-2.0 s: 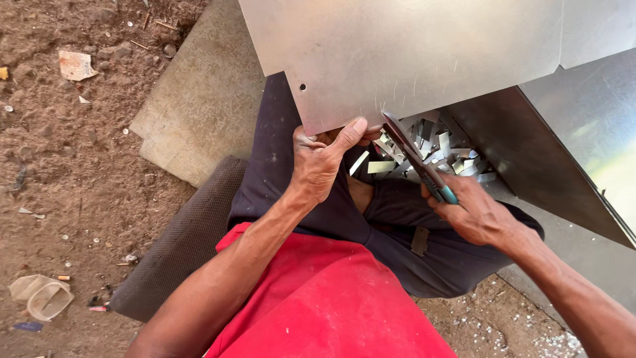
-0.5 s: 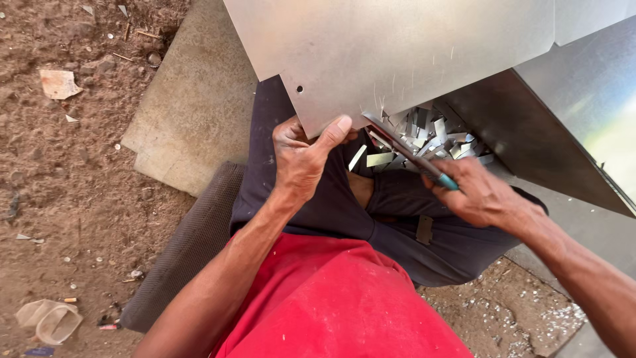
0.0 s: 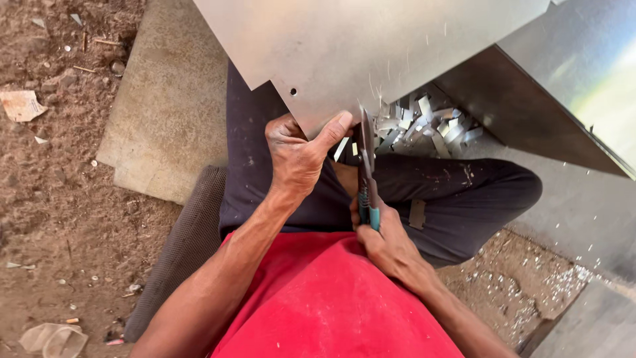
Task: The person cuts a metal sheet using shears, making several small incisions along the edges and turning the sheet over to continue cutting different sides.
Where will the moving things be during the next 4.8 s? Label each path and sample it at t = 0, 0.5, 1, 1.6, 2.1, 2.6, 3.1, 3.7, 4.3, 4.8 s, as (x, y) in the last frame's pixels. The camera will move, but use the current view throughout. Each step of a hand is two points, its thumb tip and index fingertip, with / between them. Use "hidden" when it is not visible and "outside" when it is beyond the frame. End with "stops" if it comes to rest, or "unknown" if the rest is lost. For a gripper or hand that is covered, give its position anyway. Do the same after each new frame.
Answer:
teal-handled metal shears: (367, 174) (380, 165) (358, 176) (373, 255) stops
plain notched metal sheet: (363, 50) (370, 42) (398, 29) (528, 0) outside outside hidden hidden hidden hidden
notched metal sheet with central stamp: (581, 70) (581, 70) (581, 70) (581, 70) (581, 70) (581, 70) (581, 70) outside (519, 26) (529, 63)
left hand: (345, 122)/(344, 118) (317, 129)/(318, 122) (293, 101)/(300, 109) (426, 152)/(419, 152) (520, 51)/(519, 73) outside (622, 52)/outside (526, 156)/(542, 126) (303, 43)/(297, 59) (331, 140)/(331, 153)
right hand: (367, 234)/(360, 218) (391, 220)/(380, 203) (373, 223)/(373, 218) (430, 243)/(425, 227) outside (577, 111)/(628, 88) (563, 127)/(597, 110) outside (488, 265)/(484, 255) (479, 225)/(480, 220)

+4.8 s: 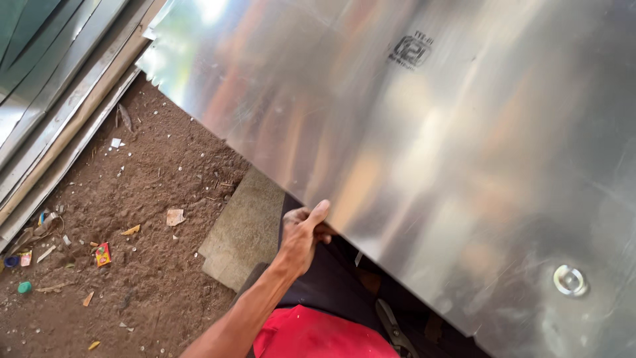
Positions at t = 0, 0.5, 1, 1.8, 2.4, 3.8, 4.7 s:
notched metal sheet with central stamp: (427, 139) (431, 122) (435, 129) (330, 102) (419, 136) hidden hidden
metal sheet with edge stamp: hidden outside outside outside outside outside (600, 252)
left hand: (322, 207)/(324, 218) (320, 213)/(323, 225) (391, 209)/(403, 222) (211, 176)/(212, 182) (348, 201)/(352, 196) (599, 63)/(601, 28) (510, 315)/(521, 298)
right hand: (516, 315)/(523, 312) (574, 320)/(580, 318) outside (442, 333)/(440, 323) (419, 309)/(432, 283) outside outside

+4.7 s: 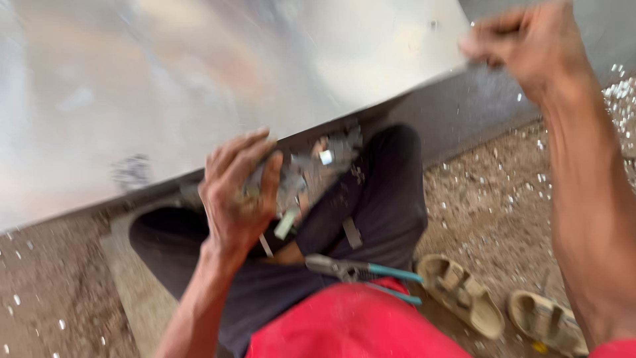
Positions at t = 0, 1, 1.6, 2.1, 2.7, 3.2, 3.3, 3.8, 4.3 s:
teal-handled metal shears: (360, 273) (360, 273) (360, 273) (360, 273) (360, 273) (360, 273) (380, 259) (423, 213) (375, 213)
metal sheet with edge stamp: (199, 80) (280, 118) (264, 119) (261, 118) (260, 119) (226, 133) (222, 140) (192, 185) (157, 223)
small dark rectangular metal template: (352, 232) (466, 179) (450, 173) (438, 168) (419, 174) (407, 177) stops
left hand: (275, 166)/(268, 148) (338, 174)/(385, 139) (343, 173)/(384, 134) (341, 173)/(382, 136) (344, 178)/(384, 140) (375, 185)/(369, 186) (351, 150)/(355, 162) (241, 254)/(233, 242) (252, 264)/(255, 247)
right hand: (469, 46)/(475, 39) (453, 188)/(457, 180) (448, 154)/(431, 157) (434, 168)/(438, 157) (376, 179)/(381, 171) (411, 260)/(411, 239) (415, 272)/(408, 251) (419, 252)/(404, 237) (366, 256)/(349, 247)

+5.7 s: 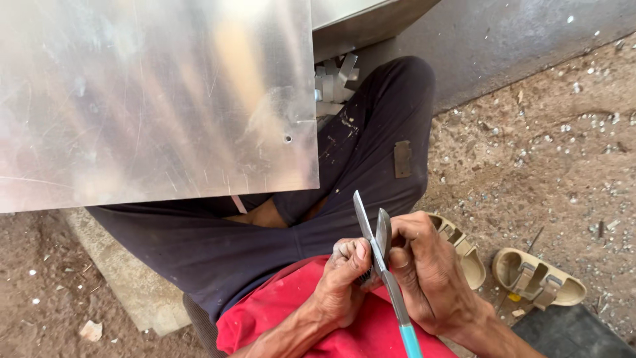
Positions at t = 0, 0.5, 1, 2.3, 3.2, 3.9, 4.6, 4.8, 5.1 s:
teal-handled metal shears: (386, 273) (376, 262) (448, 218) (311, 170) (301, 165) (380, 188) (373, 157) (388, 141) (395, 137)
metal sheet with edge stamp: (154, 99) (154, 99) (124, 116) (144, 78) (112, 74) (119, 79) (218, 24) (268, 4) outside
left hand: (361, 250)/(372, 267) (353, 227)/(369, 249) (266, 162)/(273, 156) (287, 153)/(292, 148) (284, 165)/(291, 160) (325, 100)/(335, 99) (348, 109)/(362, 107) (366, 100)/(382, 102) (376, 97)/(387, 99)
right hand: (396, 256)/(392, 237) (402, 269)/(385, 228) (409, 256)/(401, 238) (318, 233)/(312, 222) (312, 214)/(309, 205) (379, 240)/(373, 234) (351, 215)/(335, 186) (356, 205)/(344, 182) (360, 202)/(348, 188)

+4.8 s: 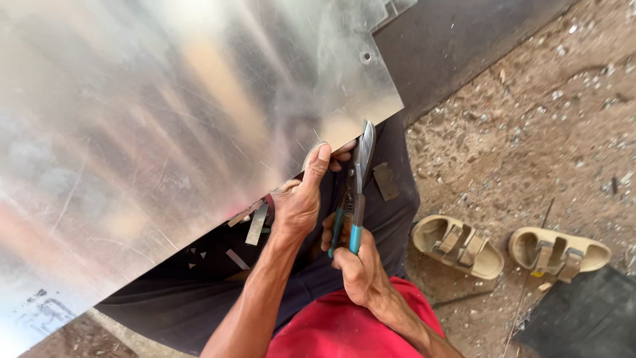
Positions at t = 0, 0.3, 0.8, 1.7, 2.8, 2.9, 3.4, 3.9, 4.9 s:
teal-handled metal shears: (356, 194) (361, 192) (351, 222) (258, 281) (273, 267) (288, 268) (330, 236) (312, 234) (322, 228)
metal sheet with edge stamp: (174, 114) (188, 110) (108, 139) (67, 278) (80, 255) (87, 250) (82, 225) (116, 210) (116, 211)
left hand: (325, 150)/(344, 144) (334, 147)/(348, 142) (292, 164)/(306, 157) (159, 346)/(142, 316) (190, 337)/(187, 317) (190, 324)/(180, 314) (235, 228)/(244, 218) (263, 201)/(266, 191) (238, 213)/(240, 197)
right hand: (340, 255)/(325, 229) (344, 253)/(330, 237) (347, 277)/(340, 271) (291, 319)/(276, 277) (311, 282)/(316, 276) (327, 291)/(321, 280) (345, 298)/(327, 275) (320, 289)/(313, 277) (344, 280)/(334, 272)

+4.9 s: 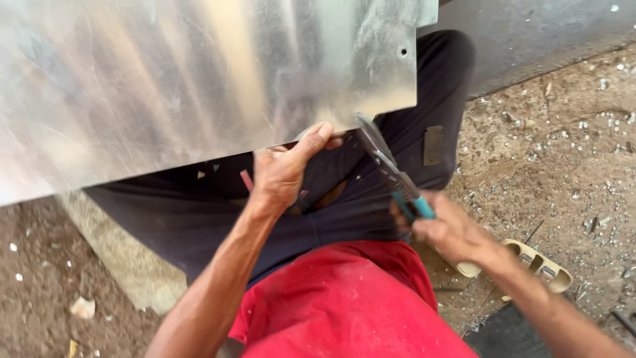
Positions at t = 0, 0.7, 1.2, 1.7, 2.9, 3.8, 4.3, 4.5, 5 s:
teal-handled metal shears: (392, 171) (419, 159) (424, 156) (395, 167) (419, 204) (421, 207) (417, 200) (379, 201) (363, 156)
metal sheet with edge stamp: (199, 80) (232, 61) (220, 65) (217, 55) (203, 48) (194, 48) (186, 80) (182, 77) (172, 78)
left hand: (325, 127)/(324, 112) (369, 114)/(369, 105) (359, 118)/(361, 107) (359, 110)/(345, 83) (393, 120)/(392, 115) (422, 126)/(418, 101) (158, 181)/(177, 185) (247, 152)/(264, 149) (242, 136)/(261, 129)
right hand: (402, 226)/(389, 217) (413, 205)/(408, 198) (459, 208)/(449, 194) (377, 230)/(363, 198) (417, 248)/(416, 241) (419, 249)/(420, 240) (412, 240)/(411, 235) (394, 246)/(384, 234) (401, 203)/(393, 190)

